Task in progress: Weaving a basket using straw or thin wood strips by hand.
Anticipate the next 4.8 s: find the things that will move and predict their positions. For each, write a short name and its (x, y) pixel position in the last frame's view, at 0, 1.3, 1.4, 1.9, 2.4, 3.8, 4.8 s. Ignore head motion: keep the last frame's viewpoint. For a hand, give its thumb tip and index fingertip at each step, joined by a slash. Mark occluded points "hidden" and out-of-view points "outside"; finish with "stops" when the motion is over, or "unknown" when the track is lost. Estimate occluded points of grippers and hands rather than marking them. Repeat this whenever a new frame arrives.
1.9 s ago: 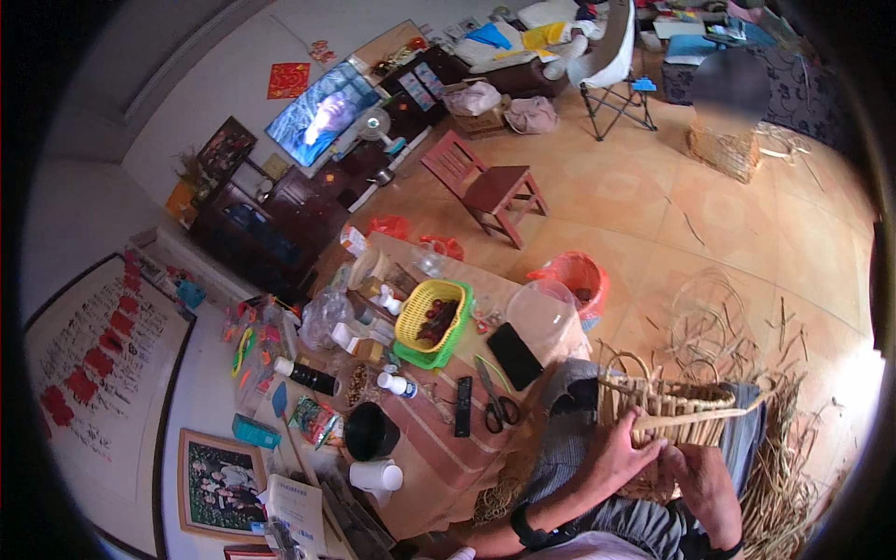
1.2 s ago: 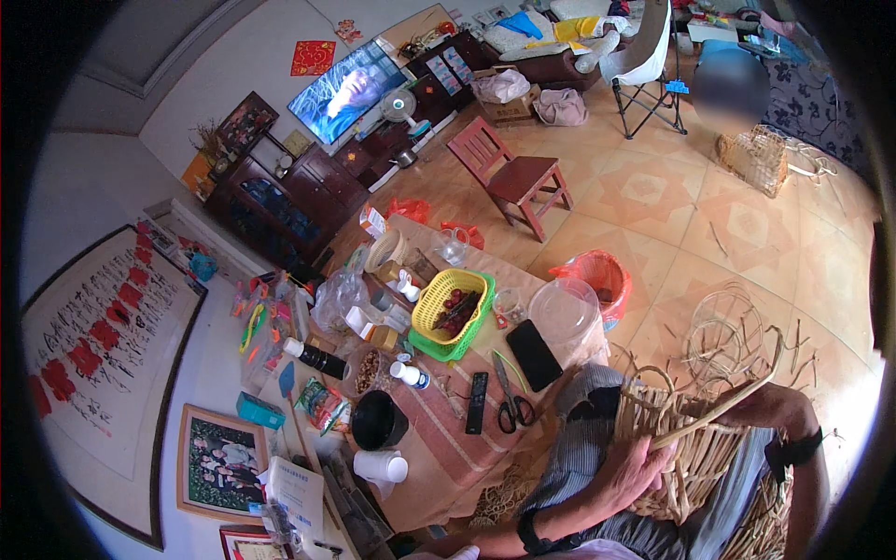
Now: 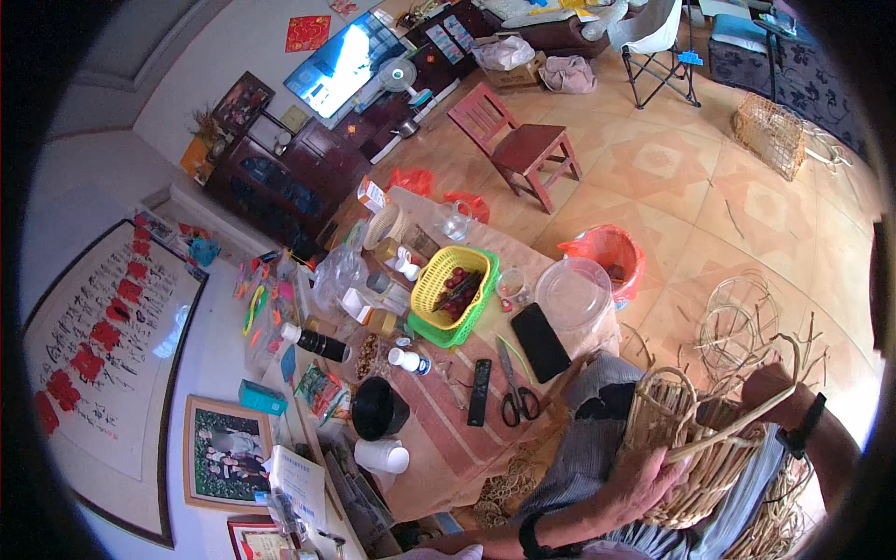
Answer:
long thick straw strip: (739, 421) (732, 414) (728, 415) (739, 422) (741, 422) (742, 437) (694, 531)
shorter tapered straw strip: hidden (743, 425) (746, 424) (749, 433) (747, 443) (726, 493) (729, 470)
left hand: (684, 459)/(674, 468) (684, 476)/(675, 463) (685, 475)/(679, 461) (690, 472)/(690, 457) (692, 477)/(692, 458) (678, 481)/(683, 465) (673, 478)/(691, 460)
right hand: (734, 428)/(739, 421) (729, 428)/(723, 411) (728, 429)/(724, 410) (704, 437)/(695, 429) (704, 440)/(691, 432) (699, 429)/(692, 420) (690, 487)/(709, 473)

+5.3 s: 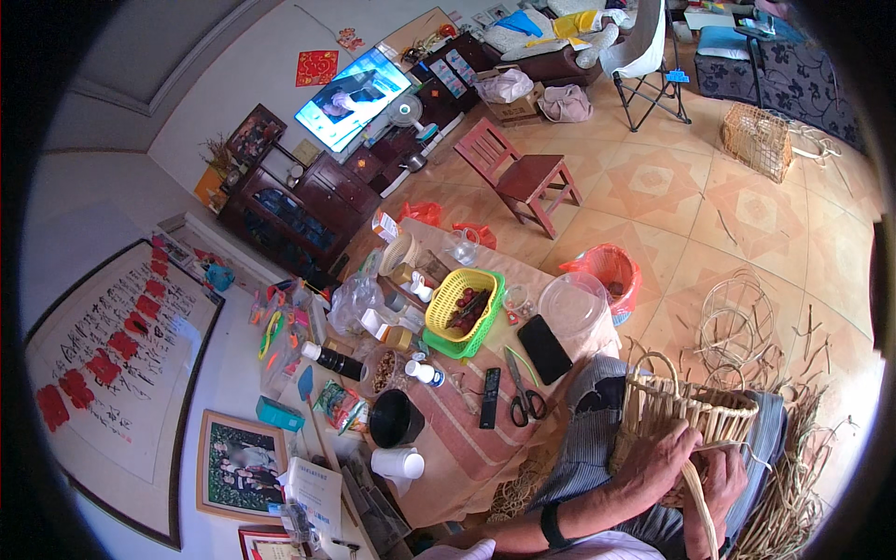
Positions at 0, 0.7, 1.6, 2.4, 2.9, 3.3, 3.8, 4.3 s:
long thick straw strip: (701, 510) (696, 516) (736, 475) (730, 517) (731, 512) (728, 522) (708, 554) (711, 552)
shorter tapered straw strip: (728, 447) (713, 458) hidden (749, 482) (746, 459) (746, 463) (745, 468) (717, 444)
left hand: (678, 457)/(693, 437) (678, 467)/(689, 450) (684, 424)/(672, 447) (667, 451)/(679, 435) (652, 470)/(676, 446) (657, 465)/(679, 450) (706, 466)/(715, 454) (706, 448)/(708, 437)
right hand: (693, 462)/(708, 455) (696, 488)/(694, 491) (781, 453)/(775, 456) (695, 481)/(690, 484) (706, 478)/(699, 480) (702, 478)/(695, 480) (688, 498)/(688, 487) (686, 498)/(683, 490)

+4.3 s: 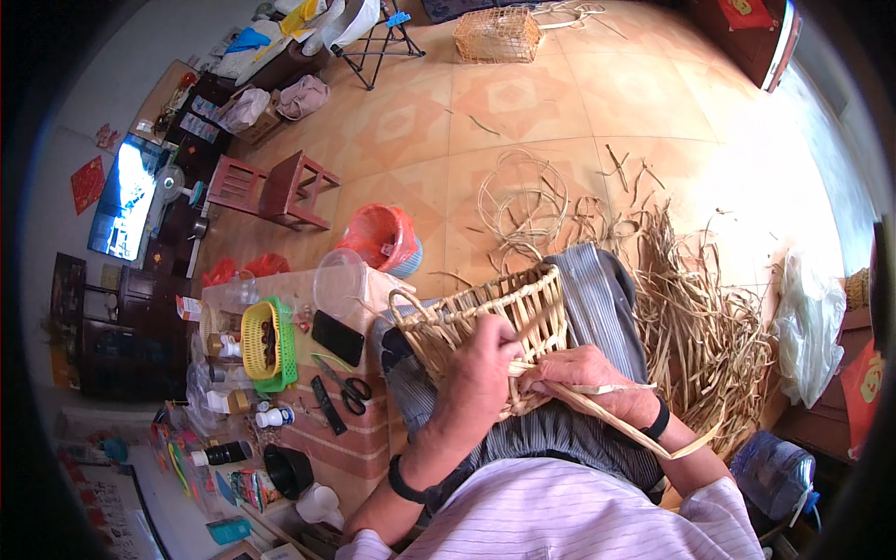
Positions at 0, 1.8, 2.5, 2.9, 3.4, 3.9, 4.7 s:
long thick straw strip: (619, 424) (581, 352) (581, 344) (603, 356) (624, 323) (526, 276) (553, 264)
shorter tapered straw strip: (524, 333) (546, 410) (552, 403) (549, 404) (562, 401) (562, 403) (552, 436)
left hand: (512, 344)/(507, 333) (522, 372)/(519, 354) (530, 369)/(526, 347) (536, 376)/(528, 358) (527, 369)/(525, 345) (528, 370)/(524, 357) (507, 385)/(511, 364)
right hand: (539, 395)/(531, 389) (535, 317)/(526, 298) (555, 282)/(518, 294) (531, 322)/(519, 332) (529, 318)/(521, 318) (527, 268)/(523, 258) (549, 230)/(567, 212)

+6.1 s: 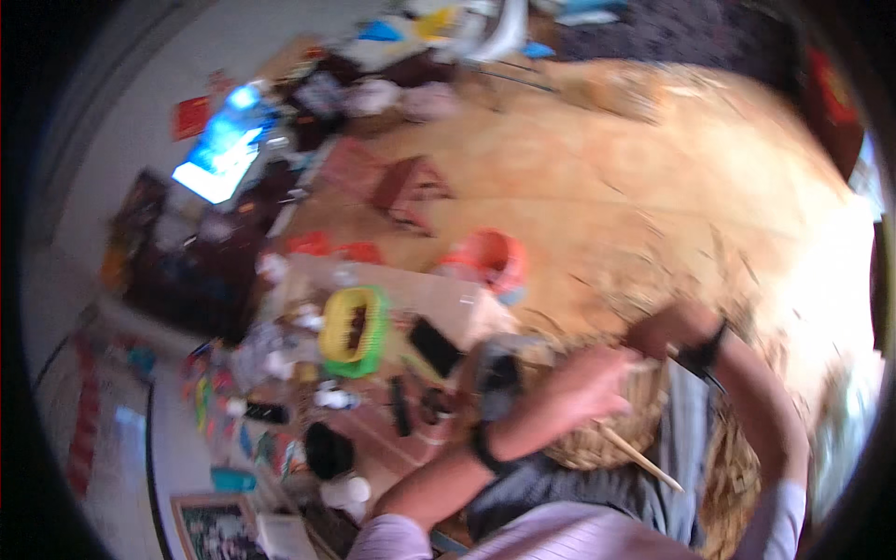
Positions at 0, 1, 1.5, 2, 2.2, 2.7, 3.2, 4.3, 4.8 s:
long thick straw strip: hidden (653, 341) (655, 338) (657, 334) (665, 326) (667, 317) (664, 316) (639, 316) (632, 316)
left hand: (624, 408)/(629, 361) (618, 409)/(621, 390) (618, 409)/(616, 387) (598, 396)/(628, 391) (635, 350)/(633, 371) (626, 384)/(630, 386) (617, 391)/(620, 391) (616, 413)/(610, 390) (609, 414)/(608, 396)
right hand: (642, 356)/(630, 351) (628, 418)/(647, 402) (631, 406)/(643, 398) (624, 414)/(638, 402) stops

